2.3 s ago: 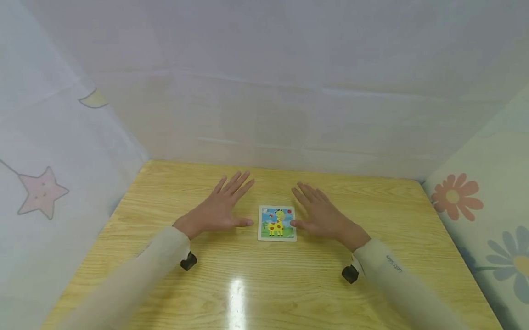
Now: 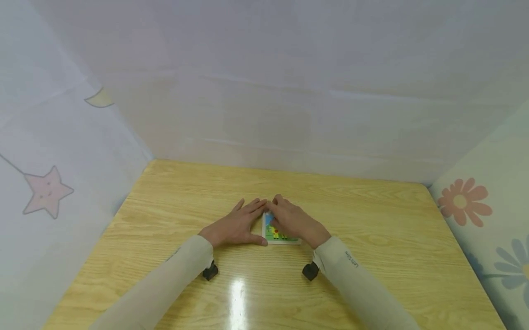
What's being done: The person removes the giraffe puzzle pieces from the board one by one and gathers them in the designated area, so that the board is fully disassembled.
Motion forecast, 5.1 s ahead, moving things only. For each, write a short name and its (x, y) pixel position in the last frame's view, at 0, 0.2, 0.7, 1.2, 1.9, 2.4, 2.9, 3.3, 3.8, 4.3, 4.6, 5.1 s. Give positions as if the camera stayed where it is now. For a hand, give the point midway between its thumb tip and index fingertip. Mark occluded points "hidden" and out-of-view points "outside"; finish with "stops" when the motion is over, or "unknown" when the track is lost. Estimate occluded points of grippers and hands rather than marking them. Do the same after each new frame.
blue sky corner puzzle piece with white cloud: (271, 215) (271, 216) (272, 212) (290, 211) (309, 216) (311, 216) hidden hidden hidden hidden hidden hidden
right hand: (261, 214) (260, 214) (261, 211) (280, 207) (300, 210) (300, 209) (287, 212) (275, 217) stops

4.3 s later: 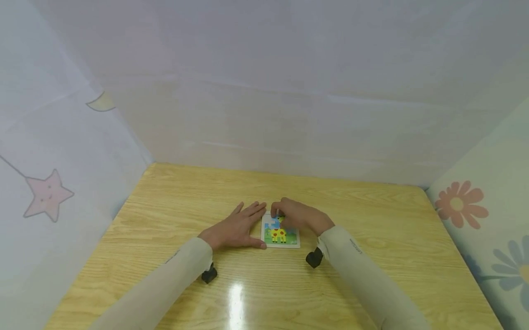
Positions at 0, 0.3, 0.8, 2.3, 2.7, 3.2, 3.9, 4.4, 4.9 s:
giraffe head puzzle piece: (279, 218) (279, 218) (280, 217) (319, 212) (325, 215) stops
right hand: (269, 223) (269, 222) (270, 219) (313, 211) (318, 214) (318, 215) (295, 218) (280, 221) (279, 221)

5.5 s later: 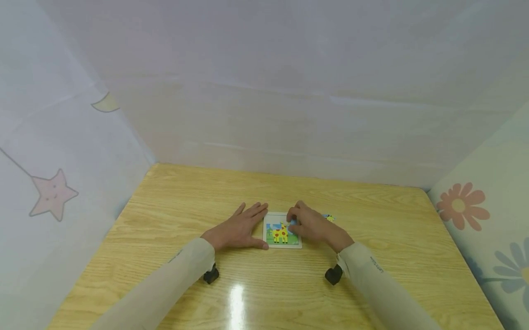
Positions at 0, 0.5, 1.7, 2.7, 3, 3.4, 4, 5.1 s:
sky corner puzzle piece with red sun: (293, 221) (293, 222) (293, 220) (293, 218) (294, 218) (301, 219) (320, 216) (342, 219)
right hand: (281, 226) (280, 226) (280, 225) (282, 217) (283, 216) (290, 212) (310, 208) (332, 215)

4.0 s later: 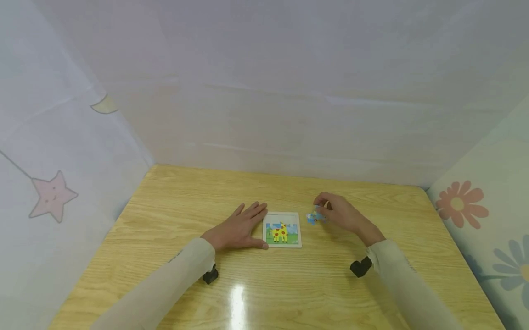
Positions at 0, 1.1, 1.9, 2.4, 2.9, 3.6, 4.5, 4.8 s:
sky corner puzzle piece with red sun: (319, 215) (341, 219) stops
right hand: (309, 208) (331, 214) (330, 213) (313, 215) (283, 221) (268, 230) (266, 231) (266, 235)

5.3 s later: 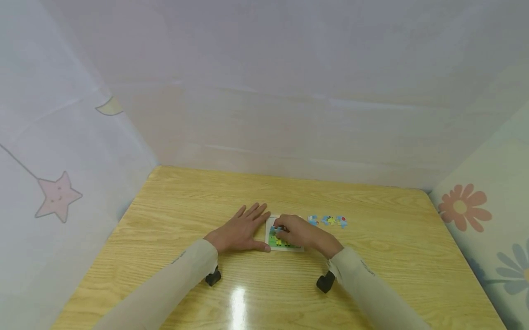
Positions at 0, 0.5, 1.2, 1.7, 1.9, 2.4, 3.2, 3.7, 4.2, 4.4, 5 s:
blue-green puzzle piece with giraffe tail: (279, 230) (288, 230) (316, 233) stops
right hand: (268, 233) (284, 232) (310, 235) (312, 235) (312, 232) (294, 229) (275, 232) (275, 231) (273, 229) (275, 226) (285, 224)

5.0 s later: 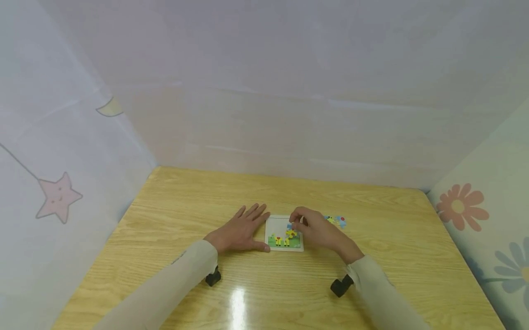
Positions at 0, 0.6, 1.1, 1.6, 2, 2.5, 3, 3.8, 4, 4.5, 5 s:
yellow giraffe body puzzle piece: (292, 232) (315, 231) (328, 231) (333, 235) (333, 235) hidden hidden hidden hidden hidden hidden
right hand: (285, 224) (309, 222) (322, 224) (325, 227) (325, 224) (307, 227) (292, 233) stops

